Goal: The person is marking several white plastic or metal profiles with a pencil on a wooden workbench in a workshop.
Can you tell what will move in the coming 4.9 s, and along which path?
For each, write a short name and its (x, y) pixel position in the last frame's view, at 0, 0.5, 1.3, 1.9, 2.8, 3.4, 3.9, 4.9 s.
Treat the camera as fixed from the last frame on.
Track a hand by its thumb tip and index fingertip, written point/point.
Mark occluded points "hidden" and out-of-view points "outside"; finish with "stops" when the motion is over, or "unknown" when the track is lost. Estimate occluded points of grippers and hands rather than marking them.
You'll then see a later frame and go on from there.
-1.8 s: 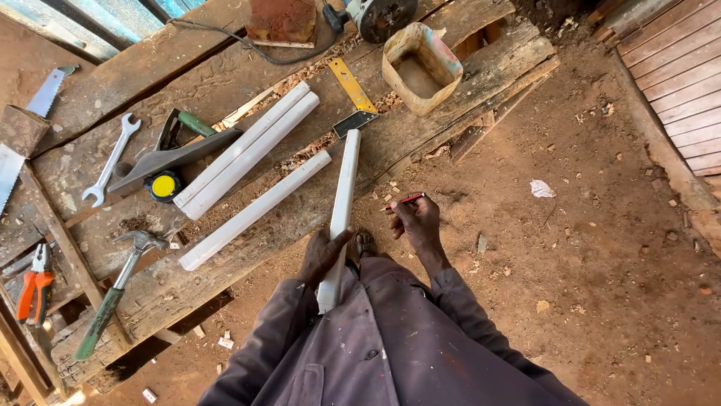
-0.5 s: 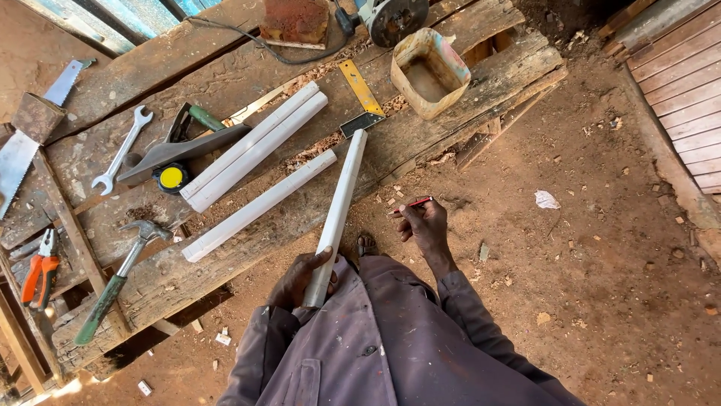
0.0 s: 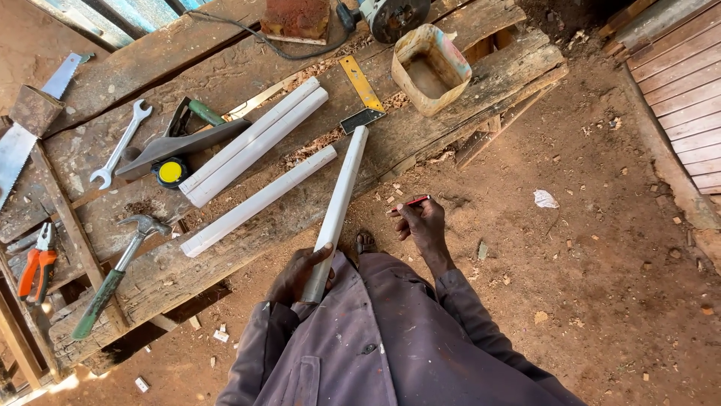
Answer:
white profile strip: (337, 212) (336, 214) (342, 214) (347, 211) (363, 203) (361, 204) (366, 200) (373, 199)
red pencil: (409, 204) (410, 207) (414, 208) (415, 201) (413, 209) (401, 168) (408, 219) (407, 260)
left hand: (333, 246)/(333, 263) (335, 247)/(330, 264) (334, 242)/(337, 265) (345, 235)/(350, 263) (361, 226)/(366, 257) (371, 235)/(375, 261) (372, 234)/(378, 253) (374, 234)/(381, 251)
right hand: (400, 204)/(406, 204) (401, 206)/(407, 206) (406, 207)/(413, 207) (405, 201)/(411, 200) (402, 211)/(408, 209) (392, 168)/(398, 169) (394, 221)/(399, 219) (393, 262)/(401, 263)

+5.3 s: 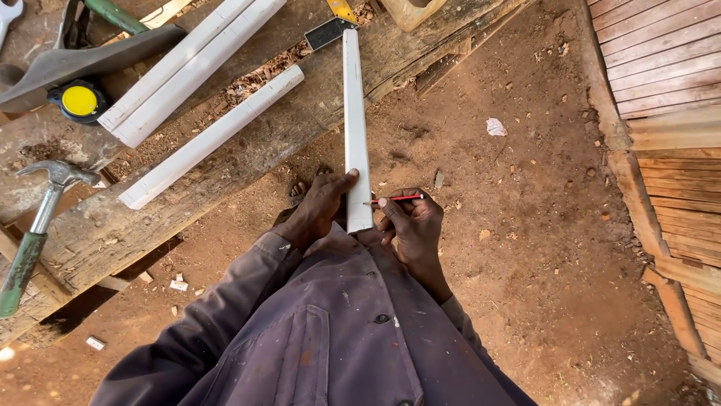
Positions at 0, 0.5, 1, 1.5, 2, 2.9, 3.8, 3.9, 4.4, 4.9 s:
white profile strip: (355, 131) (351, 131) (350, 131) (348, 131) (345, 131) (345, 133) (333, 133) (330, 131) (331, 129) (329, 119)
red pencil: (394, 198) (391, 197) (390, 198) (388, 199) (386, 209) (383, 208) (394, 156) (387, 127) (371, 85) (370, 71)
left hand: (361, 170)/(365, 190) (364, 169)/(371, 192) (360, 170)/(368, 194) (355, 170)/(366, 192) (353, 169)/(365, 190) (352, 172)/(360, 192) (335, 170)/(342, 193) (328, 168)/(336, 196) (320, 175)/(329, 199) (326, 160)/(332, 190)
right hand: (382, 201)/(389, 201) (379, 198)/(388, 197) (377, 199)/(387, 197) (376, 200)/(387, 200) (374, 213)/(385, 211) (371, 210)/(381, 210) (383, 155)/(392, 158) (375, 129)/(385, 134) (358, 85)/(367, 86) (360, 74)/(369, 75)

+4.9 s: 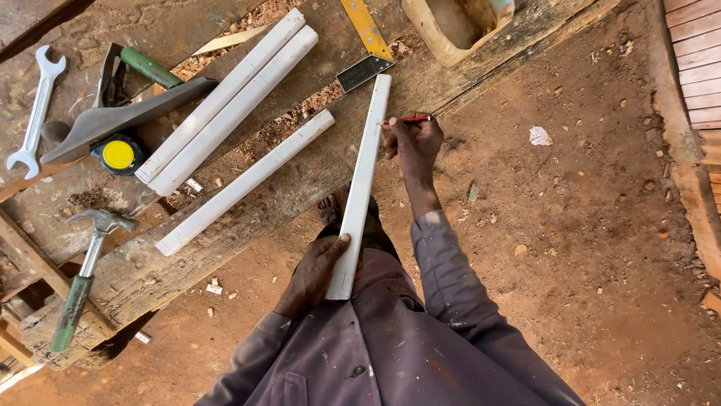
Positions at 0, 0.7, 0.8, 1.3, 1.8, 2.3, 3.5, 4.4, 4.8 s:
white profile strip: (360, 187) (360, 186) (362, 185) (361, 183) (360, 183) (342, 185) (316, 170) stops
red pencil: (406, 120) (407, 122) (405, 133) (404, 134) (406, 150) (428, 149) (413, 89) (429, 73) (416, 84)
left hand: (356, 234)/(361, 261) (355, 234)/(363, 260) (355, 234)/(363, 260) (357, 233)/(361, 259) (357, 234)/(358, 251) (332, 241)/(320, 224) (293, 214)/(271, 197) (296, 205)/(289, 188) (301, 206)/(290, 187)
right hand: (395, 122)/(404, 122) (393, 122)/(400, 126) (393, 135)/(400, 138) (392, 137)/(402, 136) (396, 151)/(405, 154) (413, 152)/(422, 152) (398, 99)/(409, 91) (415, 83)/(424, 75) (404, 94)/(414, 86)

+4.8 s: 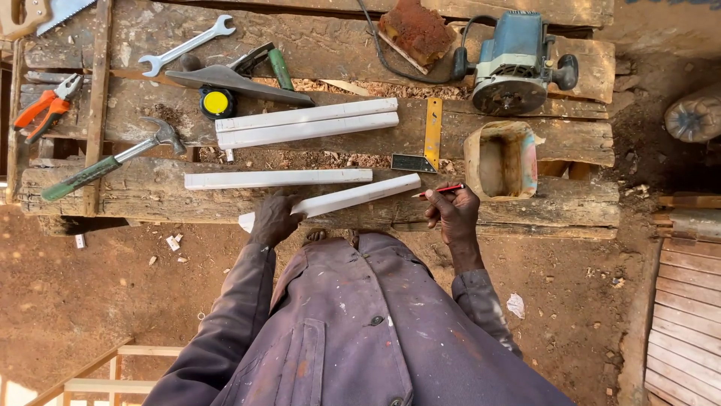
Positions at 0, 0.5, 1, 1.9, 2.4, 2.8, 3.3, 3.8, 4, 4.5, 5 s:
white profile strip: (332, 202) (335, 197) (336, 197) (338, 207) (318, 213) (308, 215) (300, 214) (307, 213) (304, 213) stops
red pencil: (439, 191) (441, 191) (440, 188) (417, 182) (370, 172) (311, 185) (245, 189) (247, 189) (245, 189) (255, 191) (253, 191)
left hand: (304, 217)/(307, 200) (315, 212)/(318, 195) (315, 209)/(319, 193) (321, 210)/(323, 201) (294, 204)/(314, 234) (285, 207)/(300, 223) (284, 205)/(299, 221) (291, 202)/(307, 221) (288, 202)/(306, 222) (279, 206)/(297, 224) (281, 204)/(301, 223)
right hand: (428, 192)/(438, 191) (429, 191)/(438, 189) (427, 190)/(437, 186) (405, 186)/(414, 181) (360, 177)/(368, 172) (304, 194)/(313, 187) (245, 200)/(246, 193) (247, 198)/(248, 192) (245, 199)/(247, 193) (254, 201)/(256, 194) (253, 201)/(254, 195)

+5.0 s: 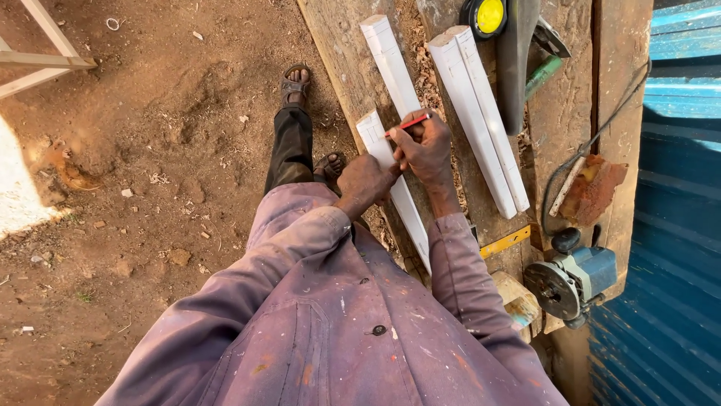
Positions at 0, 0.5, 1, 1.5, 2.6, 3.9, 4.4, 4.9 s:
white profile strip: (399, 191) (399, 190) (363, 137) (366, 130) (369, 132) (368, 131) (373, 138) (378, 149)
red pencil: (406, 125) (410, 129) (452, 216) (430, 180) (423, 172) (424, 173) (450, 196) (442, 240)
left hand: (402, 163)/(389, 192) (400, 161)/(385, 190) (353, 101)/(336, 127) (382, 123)/(354, 150) (387, 124)/(354, 150) (386, 124)/(357, 149) (391, 126)/(368, 161) (396, 137)/(370, 162)
right hand: (393, 129)/(401, 127) (399, 133)/(407, 132) (444, 216)/(451, 216) (421, 183)/(426, 179) (414, 177)/(417, 173) (414, 181)/(416, 175) (439, 197)/(446, 193) (433, 239)/(439, 238)

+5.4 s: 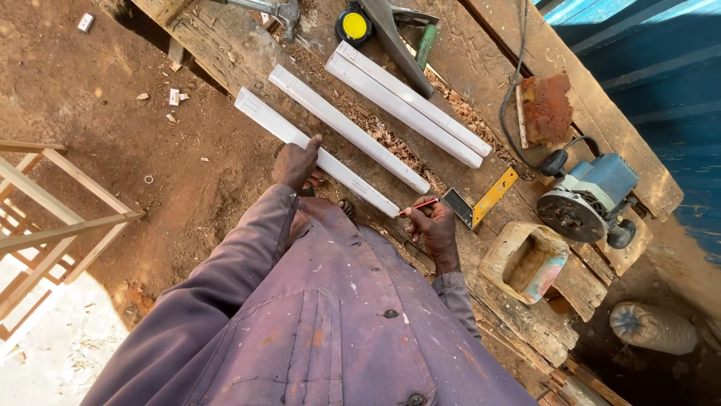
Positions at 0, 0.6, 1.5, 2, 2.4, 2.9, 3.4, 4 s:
white profile strip: (318, 155) (318, 155) (308, 151) stops
red pencil: (417, 206) (411, 207) (384, 189) (375, 189) (375, 189) (376, 189) (380, 190) (382, 190)
right hand: (406, 208)/(414, 206) (401, 210)/(409, 206) (374, 187)/(372, 185) (363, 187)/(361, 184) (363, 188)/(361, 185) (365, 188)/(363, 186) (368, 190)/(366, 187) (370, 192)/(368, 189)

